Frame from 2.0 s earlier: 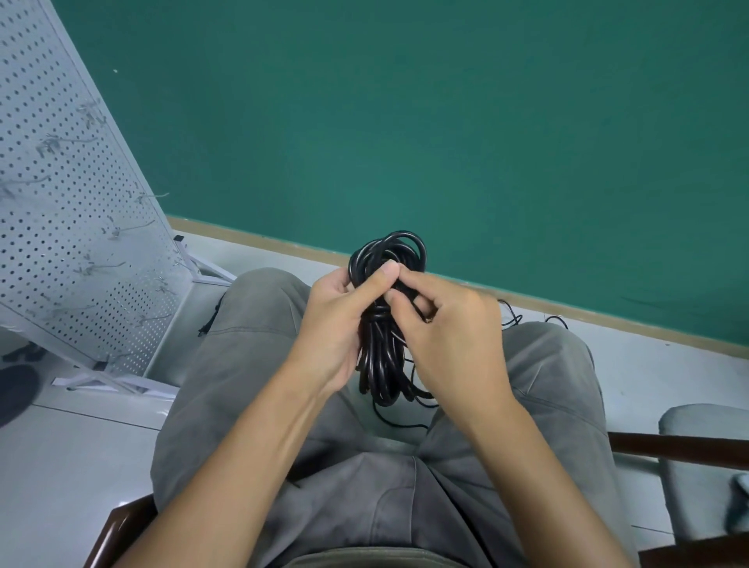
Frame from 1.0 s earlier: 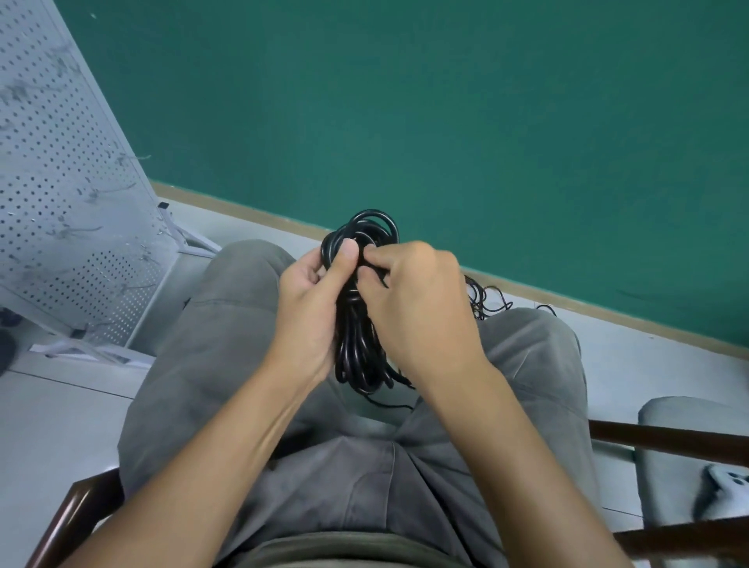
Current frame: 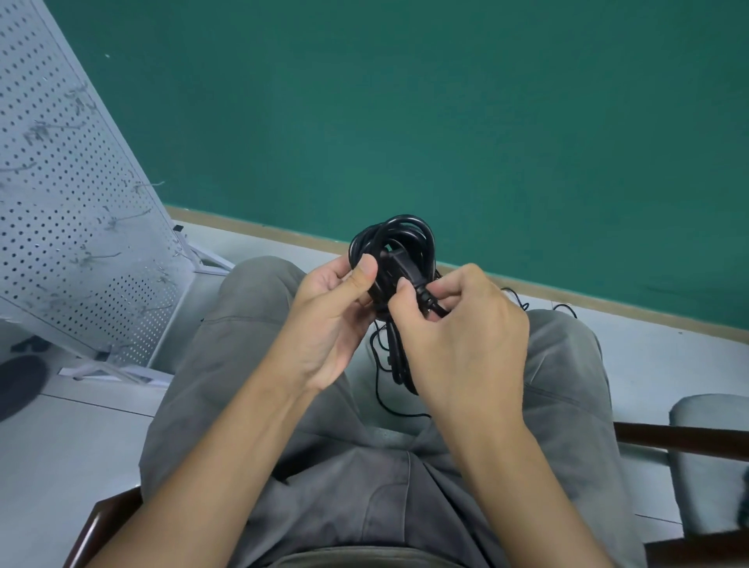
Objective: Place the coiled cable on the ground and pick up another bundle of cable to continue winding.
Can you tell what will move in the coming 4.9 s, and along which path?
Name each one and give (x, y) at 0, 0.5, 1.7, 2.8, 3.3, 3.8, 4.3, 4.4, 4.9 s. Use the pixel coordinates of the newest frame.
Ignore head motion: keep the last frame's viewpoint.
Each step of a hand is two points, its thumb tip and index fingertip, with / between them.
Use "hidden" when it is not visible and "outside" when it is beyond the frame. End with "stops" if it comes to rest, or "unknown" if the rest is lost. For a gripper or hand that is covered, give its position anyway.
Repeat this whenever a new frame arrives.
bundled black power cable: (392, 293) (398, 296) (421, 302) (383, 284) (342, 164) (252, 203) (245, 293) (252, 296) (220, 297)
left hand: (370, 259)/(391, 261) (385, 263)/(401, 251) (406, 270)/(422, 245) (405, 246)/(388, 234) (352, 120)/(340, 115) (256, 177)/(246, 177) (247, 268)/(236, 272) (251, 272)/(242, 275) (259, 273)/(253, 278)
right hand: (398, 277)/(423, 292) (400, 267)/(427, 294) (438, 263)/(428, 272) (412, 221)/(409, 198) (391, 135)/(396, 133) (346, 196)/(346, 192) (340, 251)/(341, 248) (343, 256)/(344, 252) (355, 260)/(356, 257)

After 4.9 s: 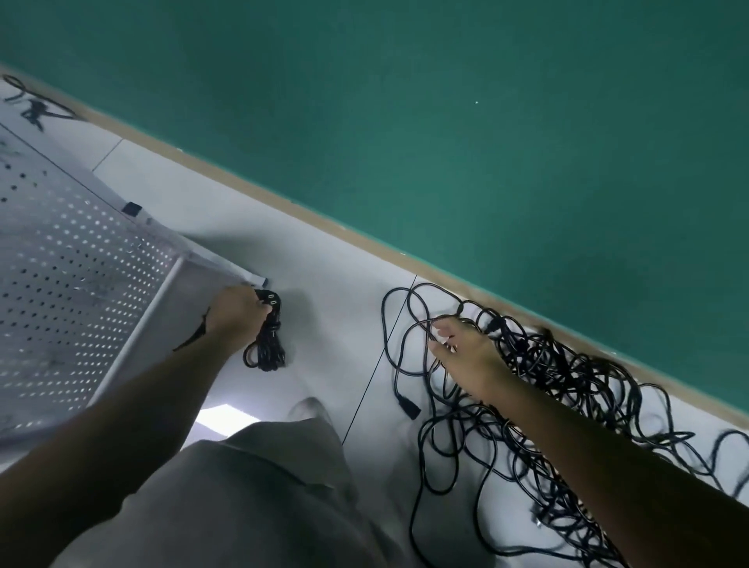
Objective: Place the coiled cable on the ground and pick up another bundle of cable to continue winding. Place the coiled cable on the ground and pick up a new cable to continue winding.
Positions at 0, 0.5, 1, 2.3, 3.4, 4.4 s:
long loose black power cable: (544, 398) (544, 398) (537, 398) outside hidden hidden
left hand: (265, 308)/(253, 316) (348, 328)/(344, 319) (419, 386)/(402, 367) unknown
right hand: (432, 340)/(433, 324) (429, 343)/(429, 325) (455, 358)/(455, 341) outside unknown

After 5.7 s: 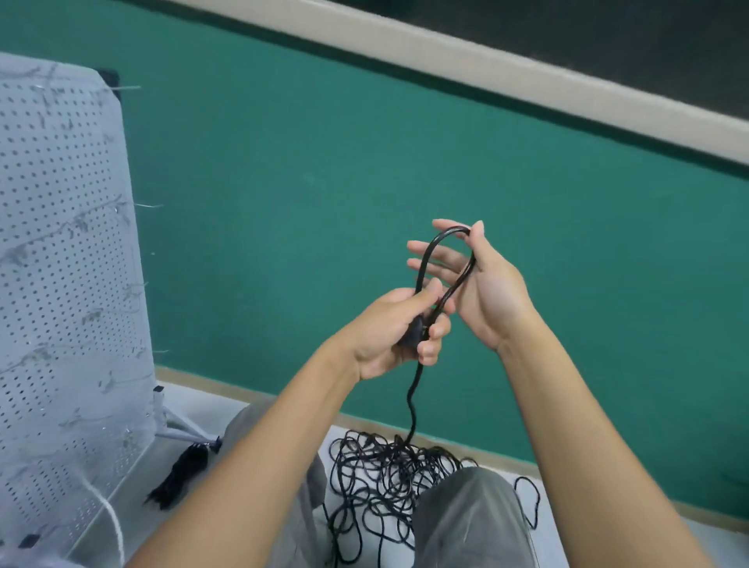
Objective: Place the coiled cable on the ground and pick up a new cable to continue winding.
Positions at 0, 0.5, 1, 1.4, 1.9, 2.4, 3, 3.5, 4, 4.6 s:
long loose black power cable: (435, 293) (506, 113) (432, 158) (370, 223) (427, 304) (396, 345) (379, 400) (375, 424) (335, 420) (300, 399)
left hand: (441, 281)/(448, 310) (518, 94)/(512, 121) (442, 132)/(434, 156) (374, 203)/(365, 223) (441, 267)/(426, 310) (412, 342)/(413, 361) (383, 383)/(400, 410) (385, 423)/(398, 457) (345, 399)/(348, 432) (304, 374)/(307, 406)
right hand: (477, 220)/(434, 226) (540, 127)/(490, 137) (430, 239)/(420, 255) (419, 306)/(409, 299) (437, 291)/(451, 291) (426, 380)/(428, 376) (416, 390)/(415, 394) (403, 395)/(403, 401) (383, 428)/(340, 468) (340, 486)/(334, 493)

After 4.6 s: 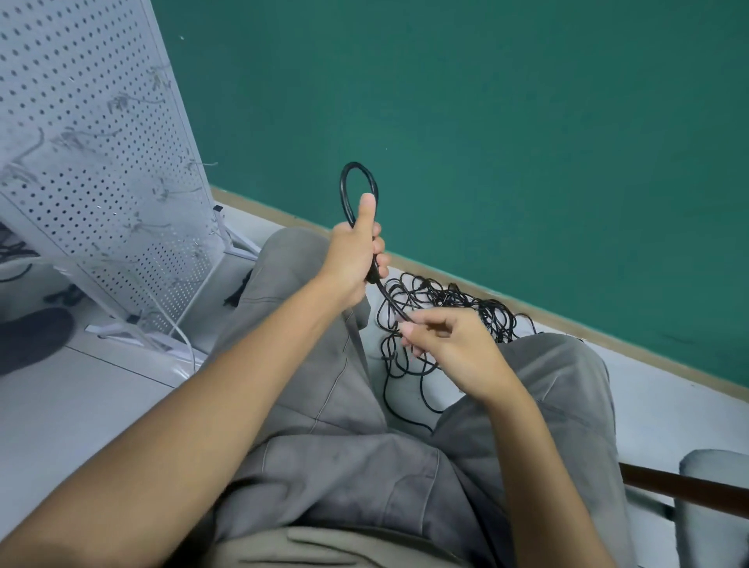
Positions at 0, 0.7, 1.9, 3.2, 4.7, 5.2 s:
long loose black power cable: (363, 223) (415, 282) (406, 276) (337, 234) (383, 260) (380, 260)
left hand: (369, 192)/(371, 233) (411, 257)/(418, 312) (418, 262)/(420, 298) (357, 208)/(359, 256) (416, 266)/(397, 287) (417, 259)/(417, 276)
right hand: (406, 324)/(398, 329) (412, 298)/(443, 293) (443, 276)/(437, 273) (411, 275)/(352, 313) (435, 301)/(431, 295) (440, 286)/(436, 277)

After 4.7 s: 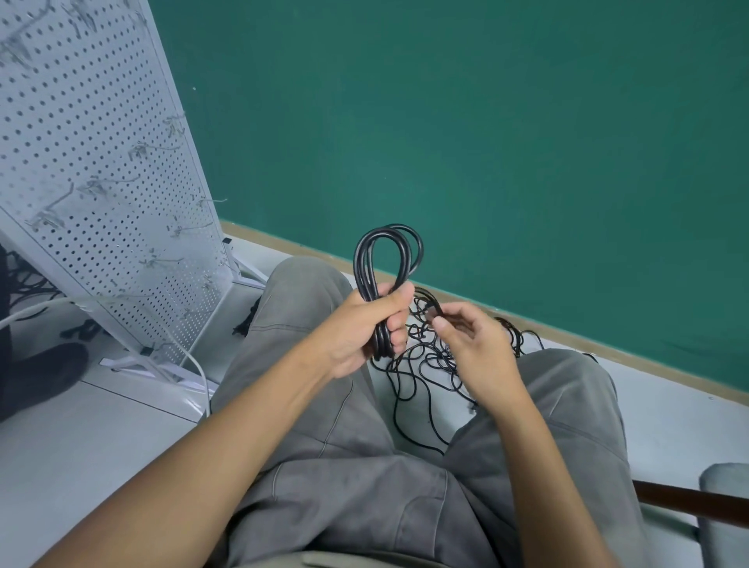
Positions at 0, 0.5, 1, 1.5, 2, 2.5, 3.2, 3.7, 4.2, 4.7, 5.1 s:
long loose black power cable: (384, 285) (382, 284) (409, 306) (414, 312) (410, 310) (420, 310) (415, 321) (410, 324) (401, 298) (336, 265) (330, 265)
left hand: (415, 290)/(399, 310) (416, 283)/(418, 298) (440, 318)/(444, 325) (441, 329)/(437, 348) (442, 338)/(429, 329) (444, 343)/(422, 289) (446, 341)/(423, 298) (444, 336)/(441, 345) (422, 280)/(413, 312) (344, 234)/(351, 271) (344, 239)/(340, 272)
right hand: (436, 321)/(432, 316) (440, 307)/(435, 299) (441, 294)/(438, 288) (436, 278)/(441, 262) (443, 263)/(413, 265) (442, 255)/(417, 259) (419, 270)/(409, 288) (420, 257)/(411, 281) (442, 245)/(405, 261) (389, 324)/(371, 361) (404, 353)/(398, 369)

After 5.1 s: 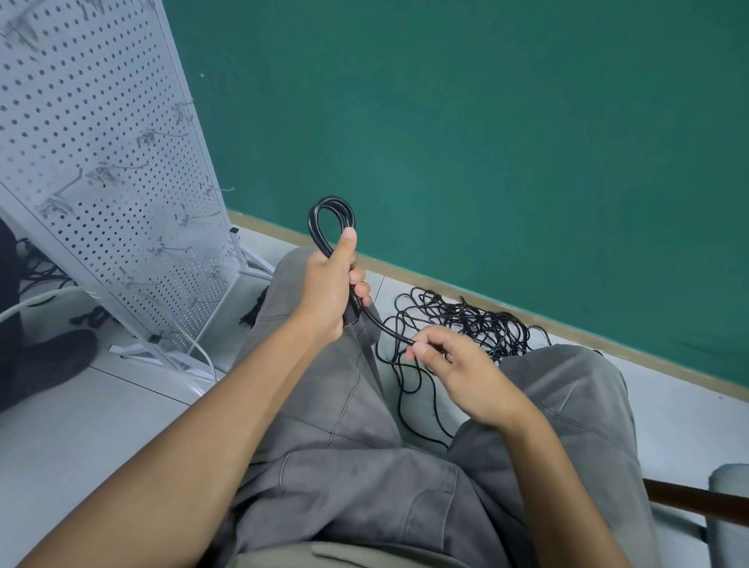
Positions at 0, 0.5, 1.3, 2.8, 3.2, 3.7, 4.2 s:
long loose black power cable: (339, 255) (406, 291) (415, 299) (415, 305) (415, 309) (350, 265) (366, 268)
left hand: (354, 229)/(350, 262) (420, 267)/(406, 314) (439, 287)/(449, 318) (442, 313)/(439, 328) (448, 310)/(431, 330) (368, 239)/(370, 261) (384, 251)/(383, 280)
right hand: (413, 346)/(407, 362) (411, 310)/(438, 306) (441, 305)/(459, 302) (445, 265)/(444, 274) (448, 266)/(469, 269) (424, 304)/(390, 340) (417, 331)/(389, 318)

